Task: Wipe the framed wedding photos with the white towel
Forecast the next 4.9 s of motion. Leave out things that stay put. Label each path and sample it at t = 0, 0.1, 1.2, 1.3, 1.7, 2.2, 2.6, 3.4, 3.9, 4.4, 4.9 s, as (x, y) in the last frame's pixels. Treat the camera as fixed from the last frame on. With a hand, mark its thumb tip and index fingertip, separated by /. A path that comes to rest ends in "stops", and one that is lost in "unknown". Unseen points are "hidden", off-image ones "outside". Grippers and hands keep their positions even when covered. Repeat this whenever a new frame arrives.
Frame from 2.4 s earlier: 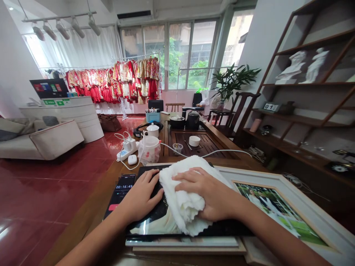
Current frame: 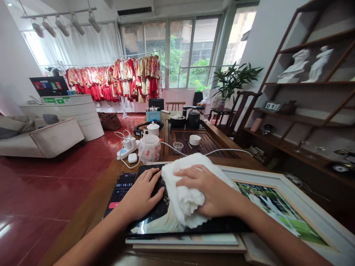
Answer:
white towel: (192, 186) (188, 191) (196, 180) (194, 184) (198, 179) (201, 177) (196, 188) (201, 179) (201, 180) (205, 176) (202, 180)
left hand: (164, 189)/(165, 173) (164, 188)/(167, 173) (165, 191)/(168, 176) (166, 191)/(172, 178) stops
right hand: (193, 206)/(177, 190) (192, 212)/(174, 194) (195, 198)/(180, 183) (195, 202)/(178, 187) (196, 194)/(182, 181) (199, 193)/(185, 180) (193, 210)/(180, 191) (193, 198)/(182, 179) (193, 197)/(181, 179) (194, 190)/(185, 175) (194, 193)/(183, 177)

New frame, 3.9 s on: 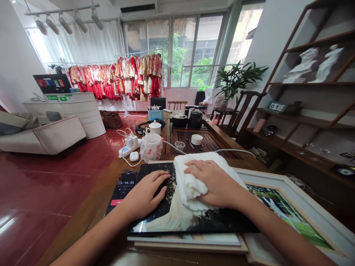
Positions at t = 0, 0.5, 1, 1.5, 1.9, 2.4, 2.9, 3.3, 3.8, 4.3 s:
white towel: (204, 180) (208, 175) (204, 180) (206, 178) (200, 184) (203, 180) (209, 175) (198, 187) (206, 177) (199, 184)
right hand: (195, 197)/(184, 178) (197, 189)/(187, 174) (197, 193)/(185, 176) (196, 193)/(185, 176) (196, 200)/(182, 182) (197, 197)/(184, 180) (199, 187)/(189, 172) (195, 205)/(181, 187) (197, 190)/(187, 174) (196, 200)/(180, 183)

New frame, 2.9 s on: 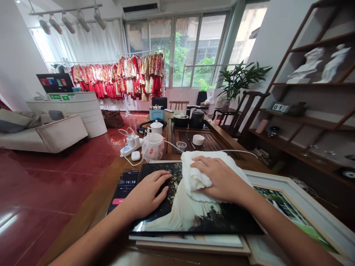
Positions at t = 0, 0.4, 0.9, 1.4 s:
white towel: (211, 174) (199, 186) (208, 176) (200, 184)
right hand: (200, 186)/(190, 171) (196, 204)/(182, 186) (199, 189)/(188, 173) (197, 199)/(182, 182)

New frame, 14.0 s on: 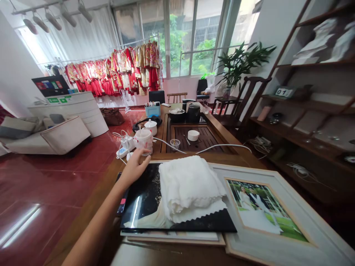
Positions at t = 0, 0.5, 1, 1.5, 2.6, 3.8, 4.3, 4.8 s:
white towel: (192, 187) (192, 187) (192, 187) (187, 186) (185, 179) (188, 200) (183, 176) (186, 198)
left hand: (149, 156)/(150, 152) (150, 169)/(153, 164) (149, 171)/(152, 166) (148, 171)/(152, 167) (149, 174)/(150, 166) stops

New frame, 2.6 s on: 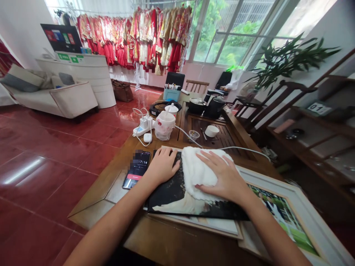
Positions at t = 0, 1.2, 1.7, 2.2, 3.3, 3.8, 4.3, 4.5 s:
white towel: (208, 174) (209, 194) (206, 170) (207, 191) (207, 181) (211, 198) (204, 173) (205, 175)
right hand: (198, 184)/(197, 156) (200, 207)/(195, 172) (194, 178)/(196, 153) (199, 203)/(196, 169) (194, 193)/(197, 164) (199, 215)/(201, 180) (192, 182)/(197, 158) (193, 186)/(198, 161)

